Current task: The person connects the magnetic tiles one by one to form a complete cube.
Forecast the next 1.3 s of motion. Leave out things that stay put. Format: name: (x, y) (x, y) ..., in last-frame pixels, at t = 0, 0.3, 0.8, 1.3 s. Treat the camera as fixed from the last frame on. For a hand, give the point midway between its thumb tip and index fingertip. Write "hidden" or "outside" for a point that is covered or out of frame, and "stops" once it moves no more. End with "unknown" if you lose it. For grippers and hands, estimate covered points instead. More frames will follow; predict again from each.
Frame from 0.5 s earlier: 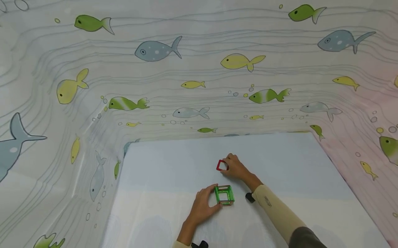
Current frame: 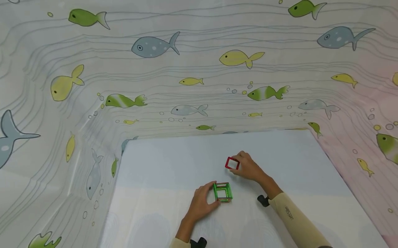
red square magnetic tile: (232, 164) (230, 172) (224, 185) (223, 187)
right hand: (228, 166) (225, 175) (220, 188) (218, 189)

